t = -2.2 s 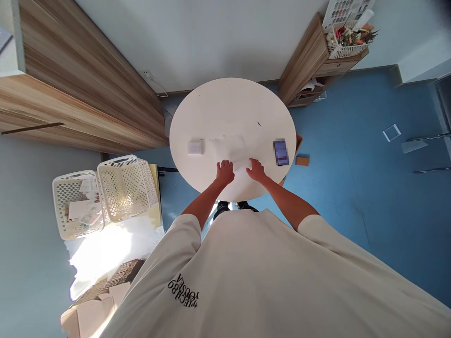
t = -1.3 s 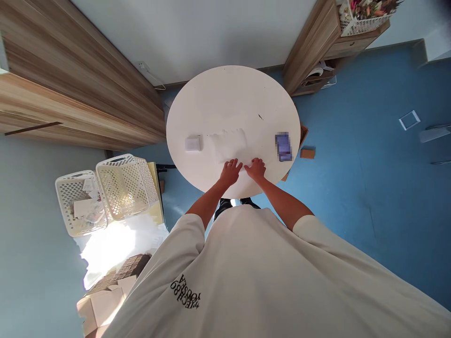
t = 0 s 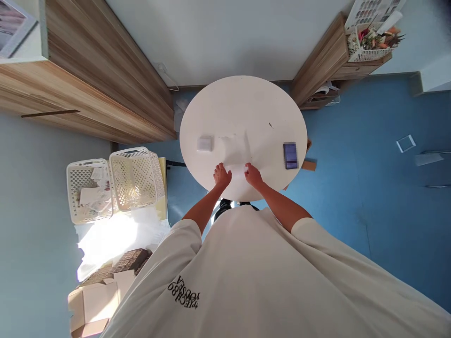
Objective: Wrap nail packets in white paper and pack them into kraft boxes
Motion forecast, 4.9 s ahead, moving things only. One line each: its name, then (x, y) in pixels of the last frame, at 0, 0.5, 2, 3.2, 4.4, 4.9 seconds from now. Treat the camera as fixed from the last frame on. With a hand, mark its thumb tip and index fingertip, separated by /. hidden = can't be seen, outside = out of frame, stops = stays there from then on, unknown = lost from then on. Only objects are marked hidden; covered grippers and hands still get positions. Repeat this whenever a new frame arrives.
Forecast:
white paper-wrapped nail packet: (236, 155) (237, 155) (244, 154) (241, 154) (240, 166) (242, 161)
right hand: (247, 172)/(245, 166) (247, 172)/(244, 167) (252, 178)/(244, 172) (247, 163)/(245, 158) (246, 171)/(242, 169) (243, 164)/(248, 159)

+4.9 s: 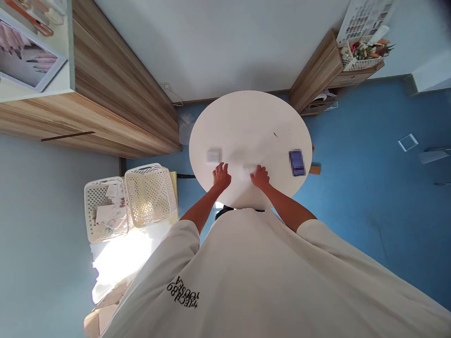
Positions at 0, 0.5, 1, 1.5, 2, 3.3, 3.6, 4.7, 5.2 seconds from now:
white paper-wrapped nail packet: (250, 170) (243, 163) (227, 156) stops
brown kraft folding box: hidden hidden hidden hidden hidden (132, 334) (128, 334) (122, 334) (195, 284)
left hand: (227, 176)/(229, 164) (215, 174)/(217, 160) (215, 176)/(217, 161) (215, 177)/(218, 164) (231, 208)/(231, 195) (164, 307)/(158, 300) (161, 313)/(159, 307) (165, 323)/(160, 308) (209, 296)/(214, 283)
right hand: (252, 174)/(256, 168) (244, 167)/(247, 166) (231, 158)/(232, 155) (237, 172)/(232, 167) (253, 201)/(248, 194) (212, 284)/(208, 276) (206, 295)/(202, 286) (187, 313)/(179, 299) (224, 292)/(214, 281)

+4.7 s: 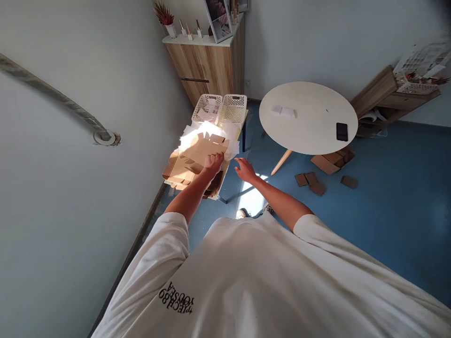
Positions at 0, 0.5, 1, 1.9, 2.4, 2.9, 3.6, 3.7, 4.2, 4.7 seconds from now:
brown kraft folding box: (204, 150) (255, 142) (306, 138) (308, 126) (305, 122) stops
left hand: (224, 162)/(222, 158) (258, 159)/(262, 158) (291, 152)/(296, 150) (295, 140)/(297, 139) (296, 135)/(295, 135) (298, 133)/(297, 128) (293, 125)/(294, 125) (290, 119)/(292, 119) (283, 112)/(285, 112) (284, 114)/(286, 111)
right hand: (238, 167)/(235, 158) (271, 157)/(268, 146) (313, 156)/(310, 147) (313, 141)/(312, 139) (310, 135)/(314, 135) (314, 138)/(319, 133) (315, 135)/(317, 131) (315, 132)/(316, 131) (309, 128)/(309, 128) (309, 129)/(308, 129)

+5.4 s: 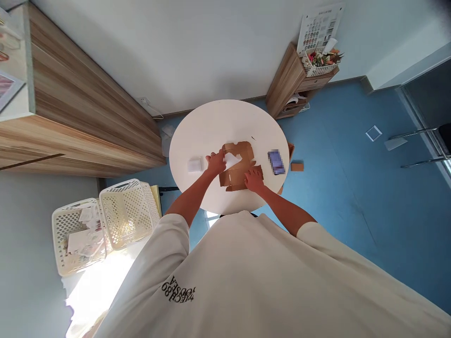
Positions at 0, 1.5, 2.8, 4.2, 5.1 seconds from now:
white paper-wrapped nail packet: (231, 161) (246, 178) (242, 178) stops
left hand: (223, 164)/(224, 157) (238, 178)/(241, 172) (229, 178)/(224, 180) (240, 194)/(243, 181) (237, 189)/(241, 179)
right hand: (246, 179)/(245, 175) (260, 176)/(259, 171) (256, 172)/(259, 174) (249, 157)/(250, 152) (246, 184)/(242, 170)

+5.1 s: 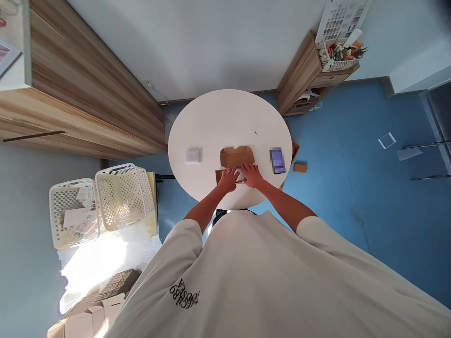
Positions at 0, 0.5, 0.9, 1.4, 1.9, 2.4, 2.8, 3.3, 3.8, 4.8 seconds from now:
left hand: (234, 184)/(238, 175) (223, 182)/(222, 174) unknown
right hand: (243, 181)/(240, 166) (243, 181)/(240, 166) (243, 182)/(240, 166) (244, 183)/(240, 167) (243, 183)/(240, 166) (244, 184)/(240, 167) (244, 184)/(241, 167) (242, 185)/(239, 167) (241, 184)/(240, 167) (254, 178)/(252, 168)

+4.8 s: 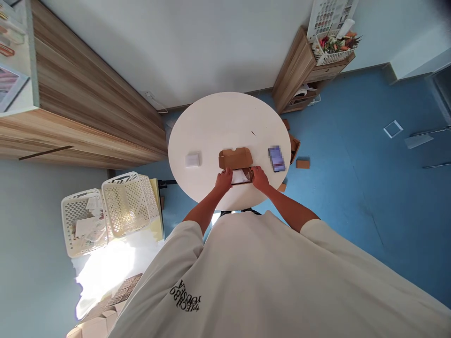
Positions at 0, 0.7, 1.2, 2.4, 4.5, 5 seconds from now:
white paper-wrapped nail packet: (193, 160) (193, 160) (193, 160) (193, 160) (237, 176) (238, 176)
left hand: (235, 188)/(234, 170) (235, 188)/(234, 169) (233, 188)/(234, 170) (226, 184)/(231, 182) (228, 179)/(234, 174) (232, 185)/(237, 178)
right hand: (254, 178)/(251, 168) (247, 175)/(251, 178) (249, 176)/(251, 178) (243, 183)/(241, 168) stops

